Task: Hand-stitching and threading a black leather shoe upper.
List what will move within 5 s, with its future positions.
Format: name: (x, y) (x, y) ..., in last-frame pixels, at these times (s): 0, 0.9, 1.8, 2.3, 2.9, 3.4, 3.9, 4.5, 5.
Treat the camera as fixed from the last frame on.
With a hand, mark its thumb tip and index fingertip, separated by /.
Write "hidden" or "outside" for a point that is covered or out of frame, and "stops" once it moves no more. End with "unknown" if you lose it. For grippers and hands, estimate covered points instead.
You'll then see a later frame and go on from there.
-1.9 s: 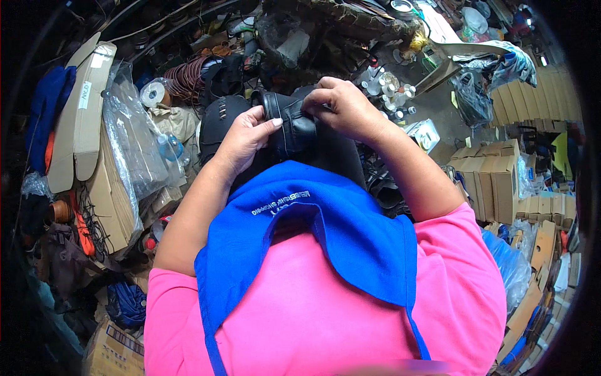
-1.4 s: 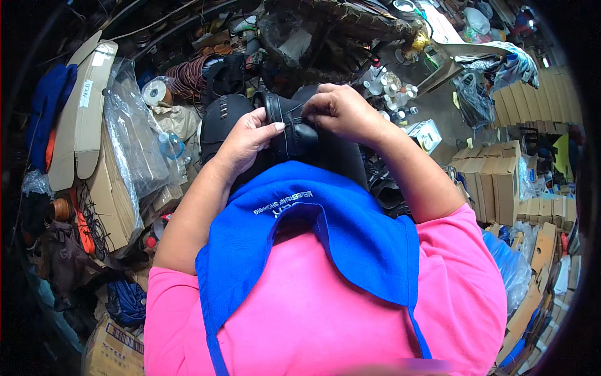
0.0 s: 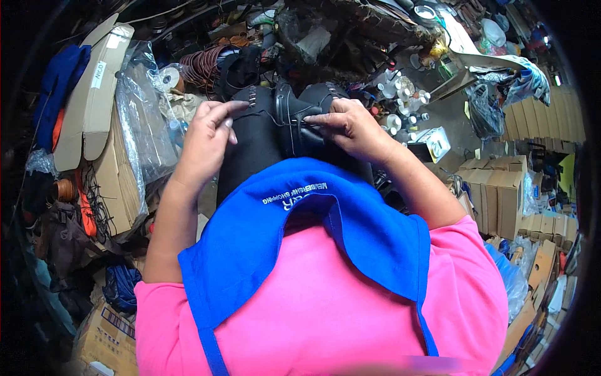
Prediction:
black stitching thread with needles: (263, 113) (290, 121) (288, 113) (287, 111) (285, 104) (286, 113) (286, 119) (291, 133) (285, 125)
left hand: (240, 128)/(250, 109) (270, 126)/(281, 119) (270, 121)/(281, 113) (273, 123)/(277, 112) (284, 113)/(282, 103) (265, 121)/(263, 115) (231, 134)/(239, 130) (205, 103)/(227, 108) (28, 188)/(26, 180)
right hand: (325, 132)/(308, 120) (327, 117)/(306, 114) (313, 121)/(299, 113) (304, 121)/(295, 109) (292, 107)/(294, 103) (311, 112)/(316, 108) (345, 113)/(339, 109) (378, 34)/(349, 58) (443, 127)/(443, 116)

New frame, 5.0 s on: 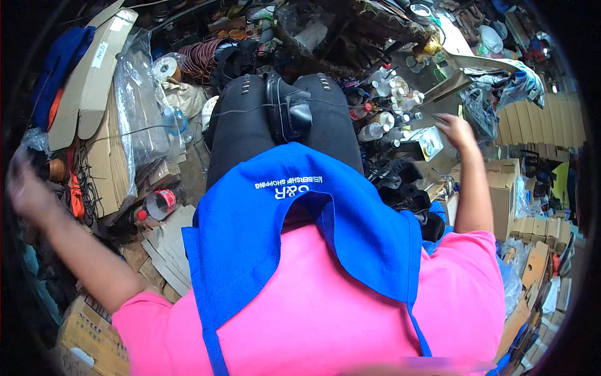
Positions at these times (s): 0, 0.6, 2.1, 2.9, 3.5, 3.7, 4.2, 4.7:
black stitching thread with needles: (280, 103) (279, 103) (295, 98) (291, 99) (290, 106) (283, 105) (269, 112) (282, 105)
left hand: (22, 155)/(22, 147) (225, 108)/(205, 123) (275, 97)/(288, 79) (270, 101)/(290, 83) (281, 108)/(293, 89) (273, 103)/(284, 86) (192, 120)/(204, 106) (255, 110)/(265, 102)
right hand: (436, 125)/(437, 116) (321, 103)/(340, 113) (319, 102)/(314, 95) (304, 102)/(301, 97) (310, 108)/(308, 103) (299, 110)/(293, 103) (314, 114)/(294, 104) (312, 100)/(298, 101)

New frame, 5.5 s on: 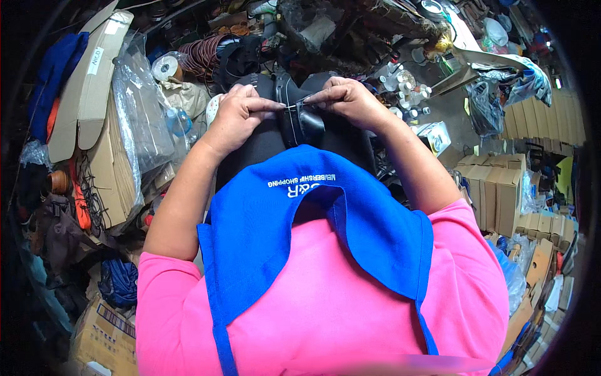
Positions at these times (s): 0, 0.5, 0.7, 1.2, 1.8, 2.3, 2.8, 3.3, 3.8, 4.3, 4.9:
left hand: (262, 117)/(278, 105) (266, 103)/(284, 99) (274, 108)/(287, 102) (270, 110)/(284, 101) (281, 112)/(282, 104) (281, 110)/(281, 103) (274, 113)/(271, 106) (275, 112)/(271, 106) (285, 108)/(279, 103) (280, 112)/(277, 106) (248, 130)/(244, 110)
right hand: (322, 110)/(307, 102) (320, 108)/(307, 100) (319, 109)/(307, 99) (321, 105)/(323, 98) (309, 108)/(316, 104) (304, 108)/(315, 106) (314, 108)/(312, 100) (314, 103)/(317, 96) (303, 103)/(311, 100) (317, 105)/(318, 101) (324, 109)/(324, 106)

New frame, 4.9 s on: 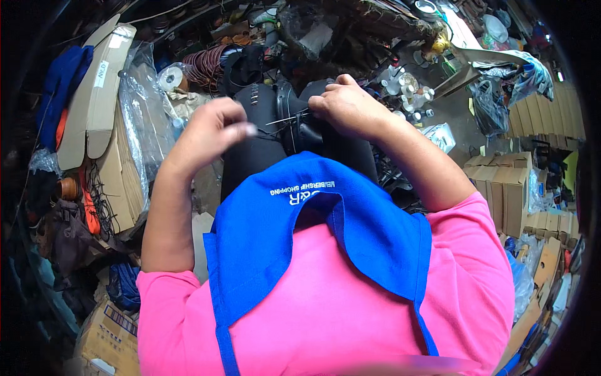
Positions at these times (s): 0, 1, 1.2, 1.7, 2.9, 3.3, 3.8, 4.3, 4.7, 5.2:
black stitching thread with needles: (285, 119) (291, 123) (287, 130) (289, 121) (291, 115) (268, 116) (289, 117) stops
left hand: (248, 139)/(244, 120) (211, 54)/(224, 56) (249, 112)/(256, 121) (41, 152)/(39, 135) (278, 101)/(280, 88) (248, 85)/(253, 76) (272, 124)/(275, 114) stops
right hand: (323, 115)/(323, 113) (345, 35)/(327, 41) (330, 65)/(328, 85) (442, 111)/(442, 101) (327, 89)/(310, 69) (295, 116)/(294, 90) (308, 133)/(305, 122) stops

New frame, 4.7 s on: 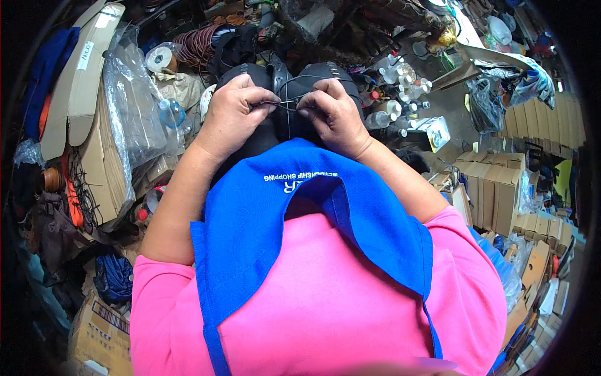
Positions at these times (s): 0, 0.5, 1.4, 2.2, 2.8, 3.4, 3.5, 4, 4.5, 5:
black leather shoe: (285, 108) (287, 110) (282, 78) (283, 70) (300, 105) (295, 103) (294, 102) (282, 99) (278, 99) (283, 94)
black stitching thread with needles: (286, 102) (287, 103) (317, 81) (316, 132) (284, 98) (283, 99) (288, 95) (273, 95) (270, 92) (281, 88)
left hand: (268, 109)/(275, 99) (269, 110)/(275, 100) (305, 124)/(309, 121) (306, 123)/(309, 117) (261, 101)/(266, 87) (272, 107)/(267, 101) (276, 106)/(271, 101) (259, 104)/(250, 94) (263, 108)/(241, 77) (291, 132)/(262, 52)
right hand: (304, 115)/(304, 105) (304, 116)/(305, 105) (338, 123)/(338, 119) (299, 106)/(300, 96) (324, 120)/(325, 108) (310, 119)/(311, 103) (309, 110)/(314, 100) (302, 111)/(303, 98) (291, 106)/(296, 101) (308, 108)/(306, 101)

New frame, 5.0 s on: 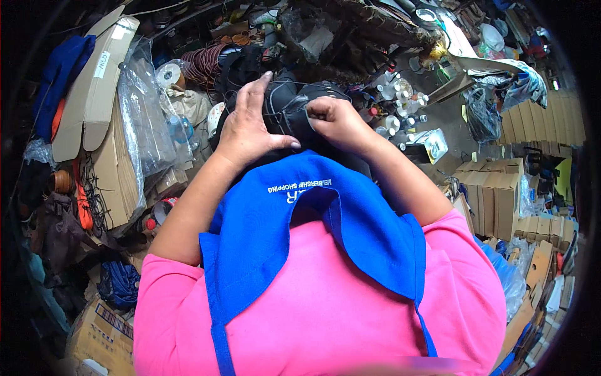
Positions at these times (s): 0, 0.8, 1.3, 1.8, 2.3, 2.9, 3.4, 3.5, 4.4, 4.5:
black leather shoe: (287, 111) (310, 117) (310, 120) (319, 106) (293, 120) (292, 117) (299, 119) (300, 118) (295, 120) (295, 120)
black stitching thread with needles: (285, 105) (292, 115) (297, 122) (282, 91) (283, 116) (283, 116) (294, 117) (295, 116) (290, 114) (290, 115)
left hand: (295, 146)/(268, 72) (288, 141)/(275, 96) (249, 130)/(240, 132) (227, 94)/(208, 110) (186, 105)/(190, 103) (257, 120)/(266, 113) (275, 119)/(283, 112) (275, 119)/(283, 112) (274, 113)/(280, 108) (278, 117)/(281, 107)
right hand: (310, 123)/(308, 117) (399, 175)/(398, 169) (471, 109)/(463, 104) (430, 132)/(434, 132) (457, 153)/(448, 152) (310, 136)/(324, 129) (315, 129)/(332, 130) (315, 129)/(332, 130) (316, 129)/(311, 116) (313, 128)/(309, 116)

